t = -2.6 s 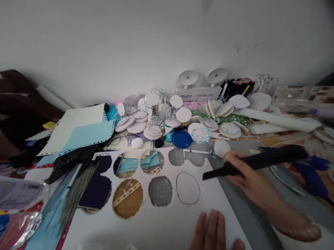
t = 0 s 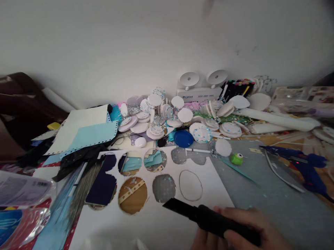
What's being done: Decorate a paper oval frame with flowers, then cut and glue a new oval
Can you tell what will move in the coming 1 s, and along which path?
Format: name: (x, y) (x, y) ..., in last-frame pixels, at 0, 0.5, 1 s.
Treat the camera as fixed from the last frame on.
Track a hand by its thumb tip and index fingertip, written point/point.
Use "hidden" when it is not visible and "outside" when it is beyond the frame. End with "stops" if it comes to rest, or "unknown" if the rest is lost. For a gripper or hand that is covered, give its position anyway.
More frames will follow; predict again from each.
left hand: (240, 243)/(239, 222) (241, 243)/(237, 222) (236, 235)/(238, 229)

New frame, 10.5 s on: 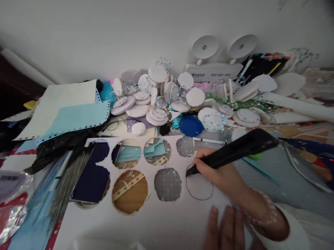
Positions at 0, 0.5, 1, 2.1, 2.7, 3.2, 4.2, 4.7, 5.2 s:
black utility knife: (231, 153) (226, 157) (239, 157) (249, 196) (261, 197) (234, 155) (245, 154) (244, 149) (246, 147)
right hand: (196, 161)/(200, 170) (189, 165)/(199, 172) (198, 160)/(201, 168) (191, 176)/(198, 187) (206, 178)/(204, 178) (202, 160)/(196, 152) (201, 157)/(207, 160) (204, 153)/(215, 161) (209, 147)/(221, 156)

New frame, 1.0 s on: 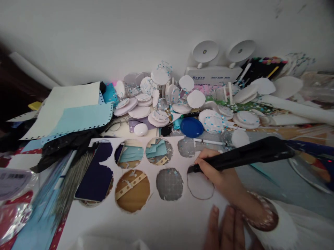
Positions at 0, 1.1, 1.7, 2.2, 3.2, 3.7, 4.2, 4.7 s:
black utility knife: (239, 157) (249, 194) (260, 195) (234, 156) (245, 154) (243, 149) (246, 148) (251, 152)
right hand: (199, 160)/(202, 168) (193, 175)/(200, 186) (207, 177)/(205, 178) (203, 160)/(197, 153) (202, 157)/(208, 161) (205, 153)/(215, 161) (210, 148)/(221, 156) (207, 153)/(217, 160)

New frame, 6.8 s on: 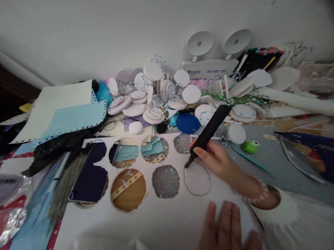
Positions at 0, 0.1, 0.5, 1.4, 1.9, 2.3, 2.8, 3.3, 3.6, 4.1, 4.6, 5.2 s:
black utility knife: (208, 133) (213, 131) (210, 132) (213, 132) (217, 131) (218, 133) (306, 134) (313, 164) (269, 172) (261, 169) (264, 169) (267, 175)
left hand: (261, 236)/(251, 228) (262, 238)/(252, 229) (260, 235)/(251, 227) (256, 231)/(254, 232) (259, 235)/(253, 229) (263, 238)/(255, 232) (251, 240)/(256, 232) (193, 219)/(199, 181) (194, 199)/(192, 163) (193, 199)/(192, 161) stops
right hand: (193, 148)/(191, 148) (199, 141)/(194, 144) (193, 146)/(192, 148) (194, 145)/(195, 147) (195, 143)/(200, 150) (198, 140)/(205, 149) (255, 125)/(242, 130) (266, 149)/(243, 141) (226, 162)/(219, 157) (219, 162)/(212, 159) (221, 163)/(214, 161) (220, 166)/(211, 162)

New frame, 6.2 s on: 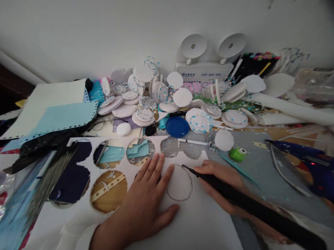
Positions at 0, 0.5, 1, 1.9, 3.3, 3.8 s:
black utility knife: (248, 204) (256, 195) (244, 209) (239, 210) (243, 218) (258, 214)
right hand: (204, 180)/(194, 175) (208, 174)/(201, 171) (204, 180)/(193, 176) (205, 183)/(198, 183) (206, 195)/(209, 202) (210, 189)/(211, 194)

